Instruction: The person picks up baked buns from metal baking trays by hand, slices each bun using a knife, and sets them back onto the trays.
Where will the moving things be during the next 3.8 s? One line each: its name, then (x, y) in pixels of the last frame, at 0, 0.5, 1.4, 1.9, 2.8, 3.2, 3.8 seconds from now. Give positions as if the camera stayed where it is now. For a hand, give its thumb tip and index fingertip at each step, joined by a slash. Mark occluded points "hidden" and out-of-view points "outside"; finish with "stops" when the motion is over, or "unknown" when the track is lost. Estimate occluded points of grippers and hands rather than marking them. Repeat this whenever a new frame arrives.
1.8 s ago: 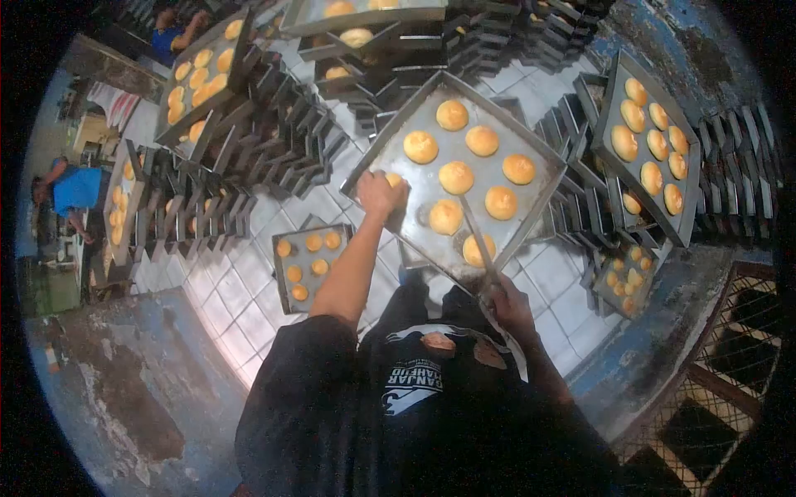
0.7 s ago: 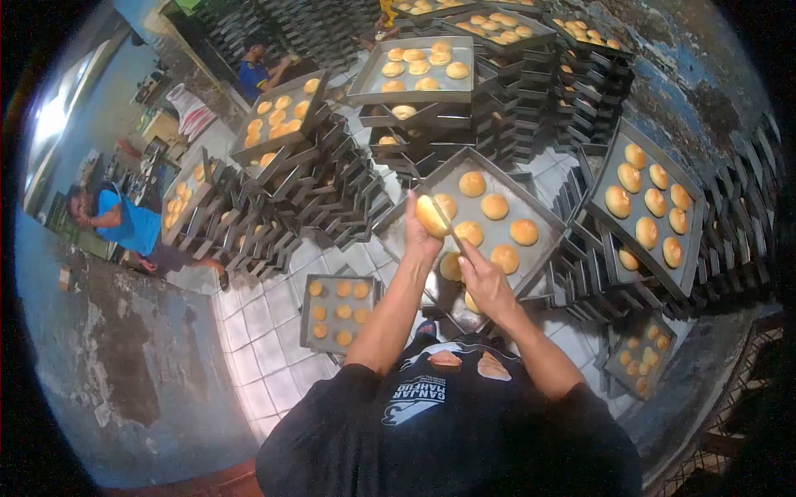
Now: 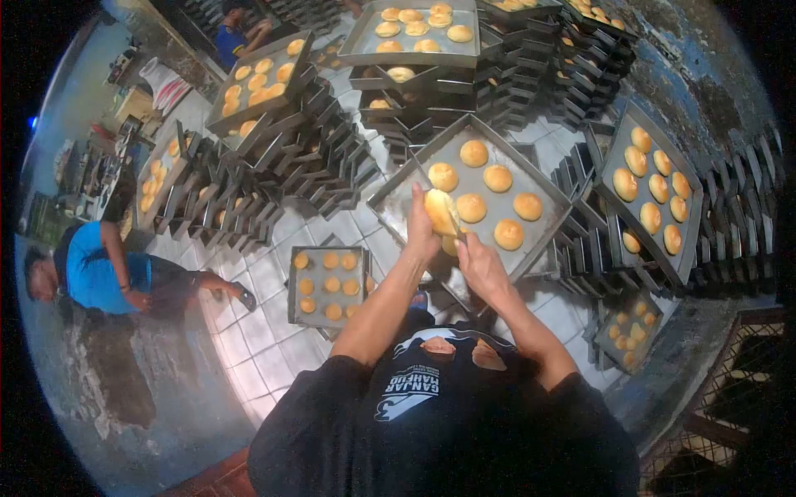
long serrated knife: (440, 199) (423, 222) (494, 259) (519, 221) (469, 193) (458, 208) (472, 216)
round golden bun: (440, 211) (417, 213) (405, 208) stops
round golden bun: (470, 207) (470, 207) (470, 207) (483, 206) (462, 205) (453, 209) (466, 212)
left hand: (410, 185)/(437, 192) (384, 185)/(410, 188) (469, 190)/(461, 189) (477, 190)/(485, 191) (442, 174)/(460, 181) (438, 177)/(450, 183) (443, 184)/(468, 192)
right hand: (460, 248)/(468, 246) (437, 251)/(445, 250) (498, 308)/(498, 309) (522, 271)/(521, 266) (481, 248)/(484, 240) (469, 255)/(476, 255) (476, 248)/(482, 246)

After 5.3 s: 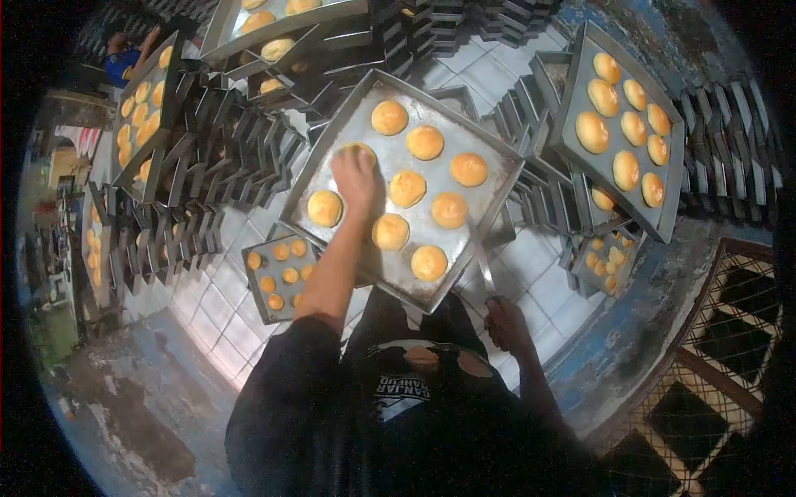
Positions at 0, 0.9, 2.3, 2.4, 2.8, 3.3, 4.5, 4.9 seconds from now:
long serrated knife: (480, 255) (357, 251) (370, 270) (369, 253) (379, 261) (360, 226) (497, 247) (408, 257)
round golden bun: (359, 157) (325, 191) (352, 219) (372, 222) (369, 219) (372, 209) (354, 169) (354, 169)
round golden bun: (449, 210) (449, 210) (449, 210) (449, 210) (449, 210) (449, 210) (446, 237) (374, 208)
left hand: (366, 152)/(355, 149) (276, 193)/(303, 188) (300, 213)/(336, 210) (324, 215)/(358, 213) (320, 217)/(356, 210) (337, 213)/(368, 201) (462, 242)/(457, 227) (332, 198)/(365, 198)
right hand: (490, 304)/(488, 314) (404, 317)/(400, 285) (406, 323)/(410, 306) (400, 302)/(404, 284) (407, 304)/(412, 287) (385, 270)/(390, 264) (498, 302)/(495, 308) (442, 324)/(443, 297)

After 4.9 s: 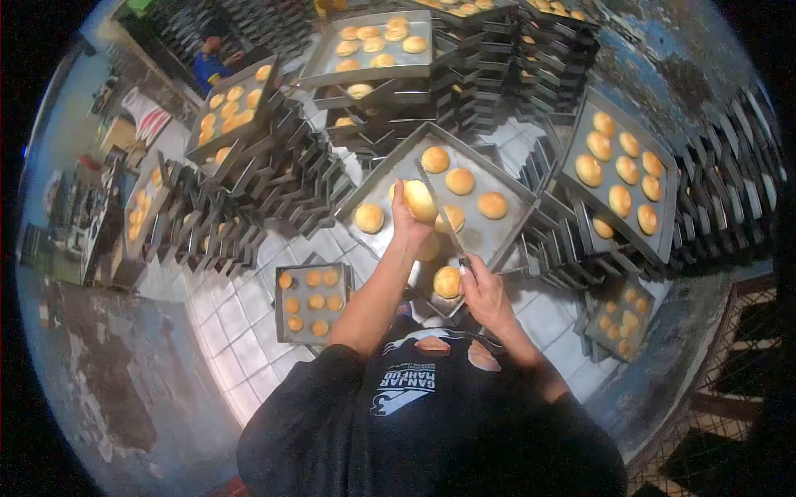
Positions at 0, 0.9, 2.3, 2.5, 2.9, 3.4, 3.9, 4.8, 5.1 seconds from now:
long serrated knife: (443, 214) (431, 204) (458, 219) (470, 226) (534, 277) (539, 245) (439, 205) (431, 216) (433, 221)
round golden bun: (419, 201) (436, 218) (460, 234) (466, 239) (485, 241) stops
round golden bun: (493, 205) (493, 205) (493, 205) (493, 205) (493, 205) (509, 212) (416, 191) (419, 205) (415, 200)
left hand: (394, 178)/(416, 184) (413, 189)/(428, 195) (439, 220)/(463, 220) (447, 217)/(470, 222) (492, 199)/(483, 204) (523, 209)/(509, 199) (391, 172)/(409, 175) (397, 176)/(413, 186) (389, 173)/(412, 179)
right hand: (463, 271)/(464, 257) (448, 251)/(454, 244) (469, 260)/(472, 263) (477, 263)/(477, 271) (520, 337)/(522, 327) (538, 285)/(531, 297) (460, 263)/(465, 238) (451, 272)/(456, 254) (457, 271)/(458, 250)

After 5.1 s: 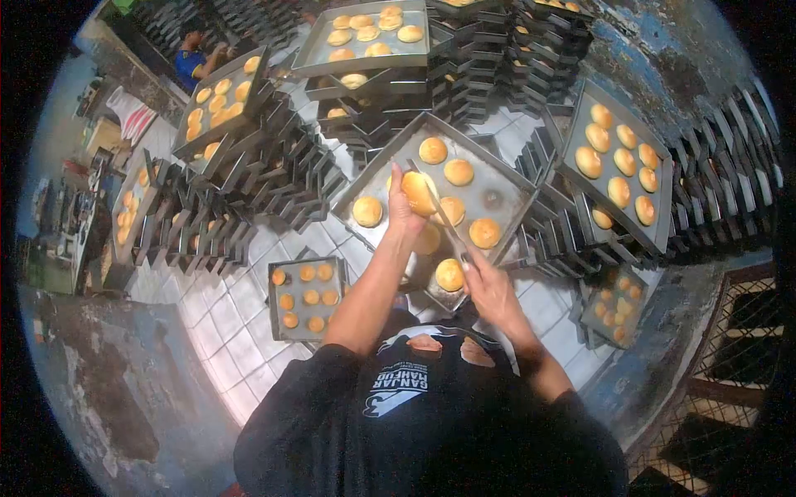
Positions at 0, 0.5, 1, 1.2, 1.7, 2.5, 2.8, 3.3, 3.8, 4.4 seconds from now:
long serrated knife: (443, 215) (457, 218) (478, 226) (479, 190) (535, 250) (520, 211) (455, 188) (426, 213) (425, 182) (428, 214)
round golden bun: (419, 193) (426, 186) (451, 197) (471, 202) (504, 201) (499, 194) stops
round golden bun: (459, 171) (459, 171) (459, 171) (459, 171) (459, 171) (472, 172) (418, 173) (398, 175) (420, 190) (403, 187)
left hand: (392, 165)/(417, 172) (402, 168)/(426, 170) (427, 178)/(454, 180) (454, 190)/(477, 189) (489, 171)/(497, 181) (472, 165)/(465, 162) (394, 158)/(416, 158) (369, 161)/(390, 163) (396, 167)/(415, 173) (381, 163)/(396, 166)
right hand: (469, 266)/(468, 245) (480, 269)/(479, 249) (487, 262)/(489, 248) (494, 233)/(494, 220) (532, 288)/(535, 280) (525, 260)/(524, 246) (479, 250)/(479, 227) (453, 273)/(453, 251) (448, 237)/(450, 214) (455, 266)/(456, 241)

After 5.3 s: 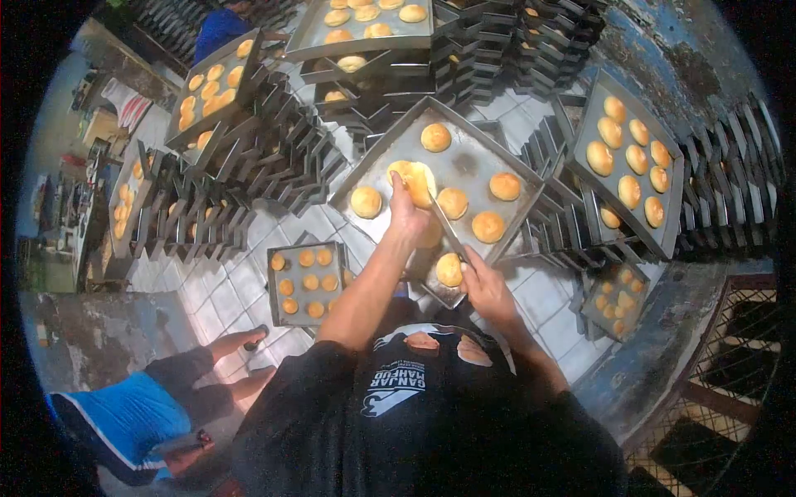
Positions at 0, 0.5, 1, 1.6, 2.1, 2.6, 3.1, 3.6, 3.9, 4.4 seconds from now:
long serrated knife: (445, 224) (475, 217) (528, 254) (497, 201) (416, 216) (411, 224) (425, 213) (434, 216) (437, 237) (453, 235)
round golden bun: (420, 184) (450, 177) (472, 163) stops
round golden bun: (435, 138) (435, 138) (439, 136) (430, 163) (384, 175) (384, 182) (410, 193) (425, 203) (403, 190) (422, 187)
left hand: (395, 172)/(420, 168) (432, 165)/(451, 164) (438, 124)/(416, 122) (411, 150)/(424, 148) (352, 160)/(375, 159) (352, 168)/(375, 166) (383, 171)/(402, 172) (399, 176)/(418, 179) (376, 169)/(401, 168) (396, 178)/(420, 171)
right hand: (464, 263)/(464, 241) (483, 249)/(483, 233) (525, 295)/(523, 294) (508, 258)/(507, 242) (448, 276)/(450, 247) (445, 286)/(447, 258) (449, 277)/(456, 246) (457, 271)/(459, 246) (463, 290)/(464, 267) (470, 272)/(466, 258)

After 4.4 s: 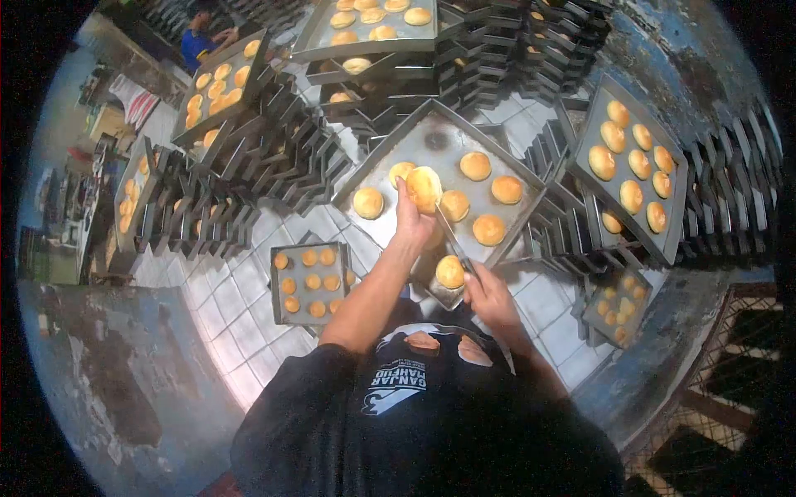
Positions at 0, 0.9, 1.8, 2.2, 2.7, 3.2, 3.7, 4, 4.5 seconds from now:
long serrated knife: (451, 236) (523, 248) (329, 237) (313, 259) (326, 271) (353, 242) (495, 245) (478, 224) (421, 204)
square metal baking tray: (439, 200) (439, 200) (327, 256) (301, 291) (307, 282) stops
round golden bun: (367, 203) (367, 203) (277, 290) (276, 329) (293, 317) (298, 320) stops
round golden bun: (454, 205) (454, 205) (328, 251) (297, 282) (303, 276) stops
round golden bun: (402, 175) (402, 175) (287, 255) (270, 303) (277, 299) stops
round golden bun: (489, 229) (489, 229) (355, 249) (294, 262) stops
round golden bun: (506, 189) (506, 189) (357, 206) (288, 250) stops
round golden bun: (475, 165) (475, 165) (323, 210) (275, 263) stops
round golden bun: (423, 189) (433, 150) (282, 231) (260, 287) (265, 284) (271, 288) stops
round golden bun: hidden hidden (412, 239) (412, 239) (412, 239) (412, 239) (424, 240) (426, 229) (385, 176)
left hand: (398, 179)/(421, 173) (403, 187)/(378, 185) (309, 317)/(313, 314) (307, 317)/(308, 318) (319, 308)/(322, 303) (325, 244)/(331, 243) (437, 240)/(413, 234) (420, 222)/(419, 214) (349, 166)/(375, 159)
right hand: (467, 273)/(464, 260) (514, 287)/(516, 283) (351, 262)/(353, 259) (323, 286)/(326, 285) (327, 291)/(330, 290) (370, 294)/(371, 287) (502, 303)/(500, 299) (494, 282)/(495, 268) (461, 269)/(461, 237)

